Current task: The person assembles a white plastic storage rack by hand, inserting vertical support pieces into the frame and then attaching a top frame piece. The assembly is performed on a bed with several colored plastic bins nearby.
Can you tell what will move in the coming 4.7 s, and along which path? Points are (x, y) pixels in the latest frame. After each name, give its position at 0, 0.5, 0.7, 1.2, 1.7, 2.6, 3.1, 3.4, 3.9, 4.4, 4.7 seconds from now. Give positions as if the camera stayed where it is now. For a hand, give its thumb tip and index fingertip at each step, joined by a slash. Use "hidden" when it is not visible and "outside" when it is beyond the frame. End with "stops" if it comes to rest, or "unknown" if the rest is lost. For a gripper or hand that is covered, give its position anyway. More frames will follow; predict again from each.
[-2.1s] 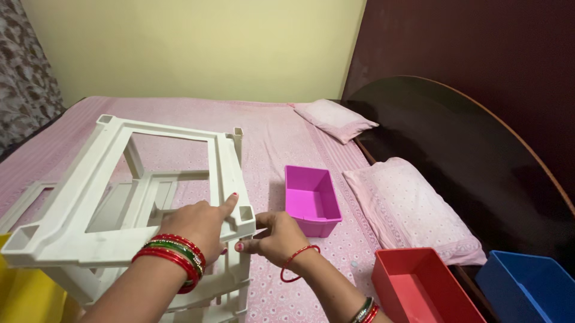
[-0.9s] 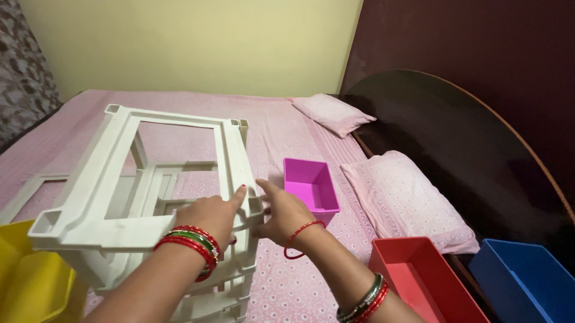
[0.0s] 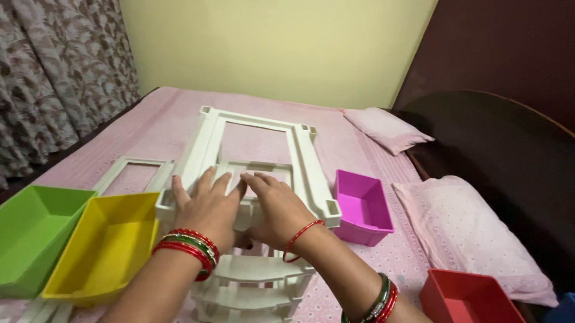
white plastic rack frame piece: (253, 161) (256, 160) (254, 156) (249, 156) (251, 156) (253, 159) (250, 162) (243, 165) (242, 164) (242, 164) (245, 157)
white plastic support post: hidden hidden hidden (172, 220) (173, 223) (171, 228) (173, 232) (183, 232) (188, 234) (183, 238) (190, 210)
left hand: (245, 245)/(241, 184) (195, 219)/(174, 189) (197, 218)/(179, 193) (192, 221)/(184, 200) (195, 224)/(183, 205) (193, 225)/(180, 214) (195, 232)/(187, 218) (196, 249)/(190, 226) (196, 250)/(191, 226) (202, 247)/(195, 242) (198, 242)/(193, 228)
right hand: (251, 233)/(244, 174) (204, 220)/(180, 176) (202, 219)/(171, 179) (196, 209)/(169, 179) (190, 221)/(169, 179) (195, 222)/(173, 184) (195, 229)/(179, 181) (189, 255)/(177, 205) (195, 284)/(206, 244) (204, 270)/(205, 264) (208, 264)/(214, 264)

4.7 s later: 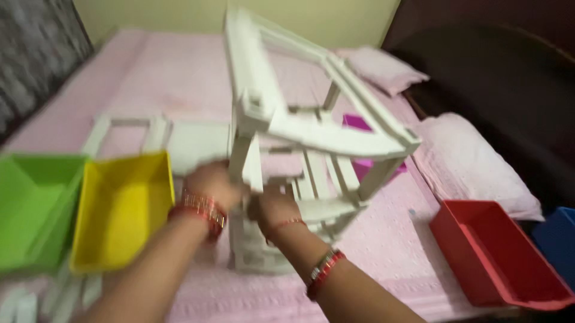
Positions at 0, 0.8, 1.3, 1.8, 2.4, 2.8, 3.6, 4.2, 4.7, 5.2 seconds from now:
white plastic rack frame piece: (301, 88) (307, 98) (300, 94) (304, 94) (303, 93) (302, 95) (294, 99) stops
white plastic support post: (240, 156) (246, 187) (247, 186) (253, 182) (248, 183) (245, 184) (241, 191) (240, 184) (240, 188) (240, 194)
left hand: (249, 190)/(236, 178) (258, 145)/(244, 122) (245, 126)/(244, 115) (251, 126)/(248, 112) (251, 126)/(251, 113) (252, 135)/(249, 115) (243, 147)/(242, 123) (240, 140)/(234, 123) (241, 146)/(240, 128) (241, 157)/(228, 135)
right hand: (254, 213)/(257, 213) (236, 213)/(243, 197) (230, 216)/(242, 196) (240, 212)/(245, 186) (239, 208)/(246, 197) (237, 211)/(244, 194) (233, 214)/(243, 197) (224, 172)/(225, 162) (235, 174)/(238, 162) (234, 180)/(238, 172)

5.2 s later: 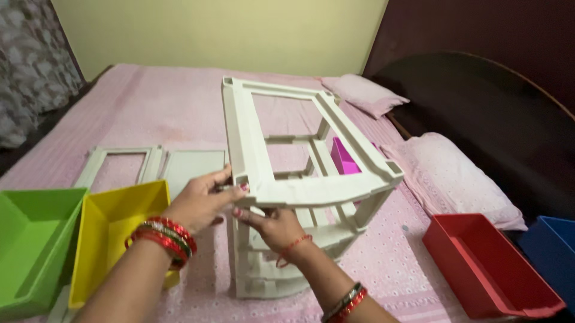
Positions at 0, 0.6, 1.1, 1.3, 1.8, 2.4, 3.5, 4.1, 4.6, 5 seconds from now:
white plastic rack frame piece: (295, 137) (295, 137) (298, 131) (301, 128) (304, 133) (304, 133) (282, 135) (296, 128) (295, 131) (291, 134)
left hand: (244, 190)/(230, 169) (253, 188)/(223, 145) (266, 186)/(242, 140) (268, 183)/(248, 131) (318, 141)/(308, 97) (322, 110)/(310, 86) (316, 109)/(303, 118) (322, 95)/(308, 106) (328, 104)/(313, 114) (325, 105)/(309, 110)
right hand: (237, 212)/(240, 204) (257, 212)/(272, 210) (276, 188)/(277, 181) (281, 184)/(284, 161) (326, 145)/(325, 115) (349, 129)/(336, 103) (323, 126)/(325, 106) (322, 131)/(322, 114) (323, 132)/(318, 116) (321, 133)/(317, 120)

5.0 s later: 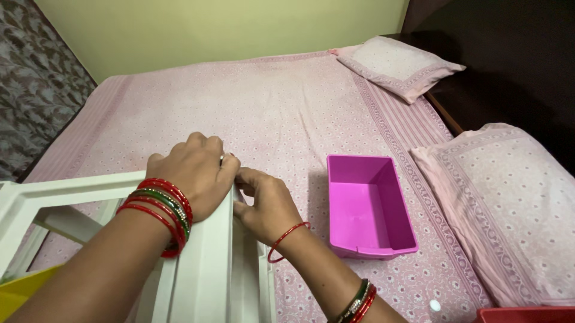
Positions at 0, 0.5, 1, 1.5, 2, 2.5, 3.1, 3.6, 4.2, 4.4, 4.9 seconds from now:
white plastic rack frame piece: (103, 269) (92, 280) (84, 301) (84, 301) (123, 294) (126, 285) (116, 288) (99, 294) (92, 294) (83, 297) (58, 299)
left hand: (226, 158)/(213, 161) (219, 152)/(207, 136) (166, 170)/(146, 132) (60, 187)/(45, 151) (53, 210)/(58, 157) (69, 204)/(72, 174) (79, 198)/(87, 174) (84, 207)/(82, 181) (84, 209)/(85, 181) (86, 211)/(89, 184) (87, 217)/(92, 187)
right hand: (235, 206)/(231, 178) (242, 191)/(231, 155) (170, 199)/(144, 153) (33, 258)/(22, 183) (31, 201)/(26, 165) (19, 203)/(74, 178) (23, 208)/(69, 179) (17, 203)/(59, 176) (19, 192)/(61, 180) (15, 187)/(56, 179) (5, 185)/(46, 182)

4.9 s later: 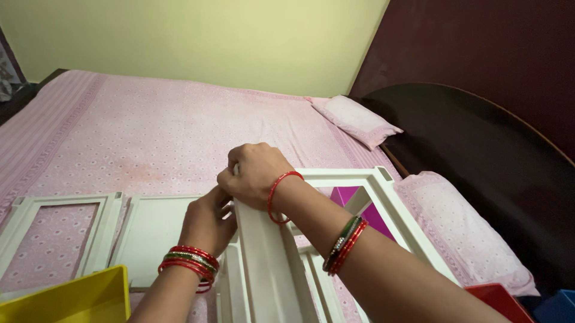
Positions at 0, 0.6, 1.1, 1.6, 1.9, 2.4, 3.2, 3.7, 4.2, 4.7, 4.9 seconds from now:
white plastic rack frame piece: (334, 253) (331, 253) (329, 251) (328, 250) (328, 252) (341, 258) (333, 288) stops
left hand: (238, 211)/(236, 186) (237, 209)/(229, 188) (233, 207)/(226, 189) (225, 209)/(222, 192) (231, 209)/(221, 193) (231, 198)/(215, 167) (290, 246)/(263, 186) (403, 314)/(377, 231) outside/(497, 264) outside/(570, 295) outside/(547, 322)
right hand: (225, 175)/(236, 177) (222, 180)/(231, 183) (224, 172)/(232, 177) (215, 177)/(226, 169) (211, 177)/(225, 173) (220, 173)/(231, 160) (321, 260)/(310, 208) outside/(447, 266) outside/(548, 318) outside outside

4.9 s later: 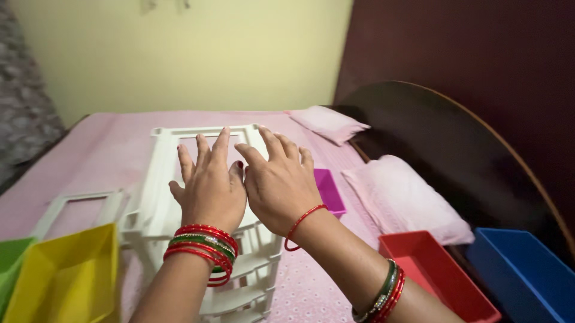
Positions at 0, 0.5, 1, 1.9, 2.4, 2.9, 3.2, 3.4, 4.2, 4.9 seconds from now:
left hand: (236, 168)/(225, 128) (72, 208)/(43, 164) outside outside outside outside outside outside outside outside
right hand: (249, 173)/(242, 144) (81, 213)/(72, 178) outside outside outside outside outside outside outside outside

